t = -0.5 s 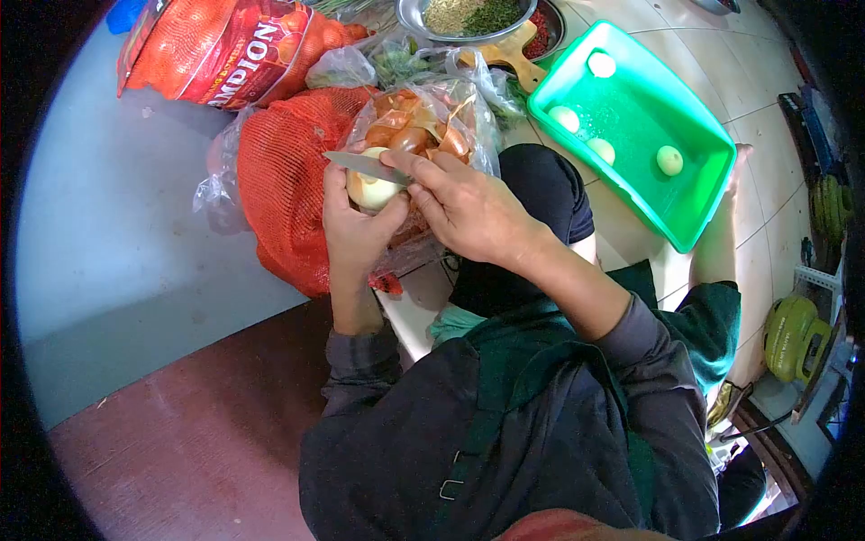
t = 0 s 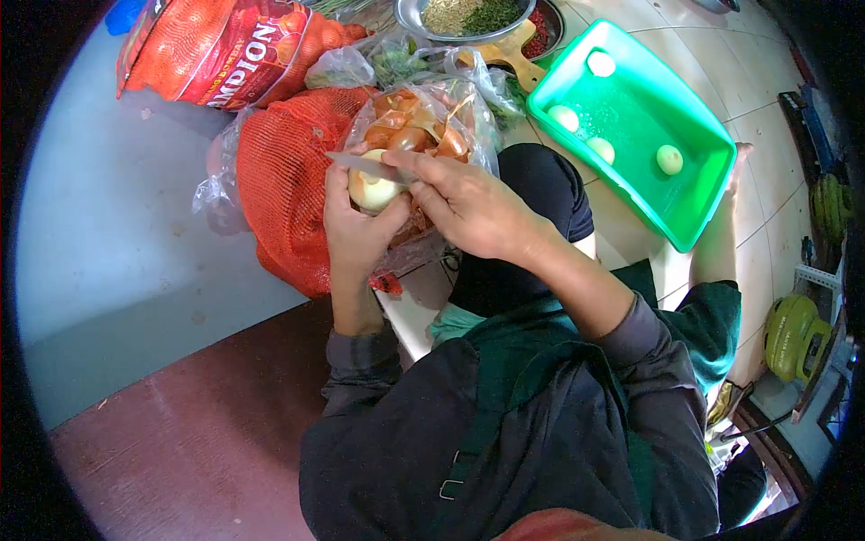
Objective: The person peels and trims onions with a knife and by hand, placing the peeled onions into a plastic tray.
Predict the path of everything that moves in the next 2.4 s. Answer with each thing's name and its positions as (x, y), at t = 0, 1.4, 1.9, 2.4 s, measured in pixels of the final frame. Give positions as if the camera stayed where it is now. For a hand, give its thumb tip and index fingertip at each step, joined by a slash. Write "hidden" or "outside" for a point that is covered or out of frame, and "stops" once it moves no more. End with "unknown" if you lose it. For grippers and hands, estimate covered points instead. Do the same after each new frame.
partly peeled onion: (374, 183) (382, 186) (382, 184) (337, 183)
small kitchen knife: (384, 170) (411, 151) (412, 159) (431, 131)
left hand: (403, 193)/(364, 148) (408, 198)/(370, 152) (405, 199)/(363, 153) (320, 201)/(324, 150)
right hand: (420, 186)/(397, 154) (425, 156)/(409, 130) (422, 171)/(403, 149) (443, 152)/(430, 130)

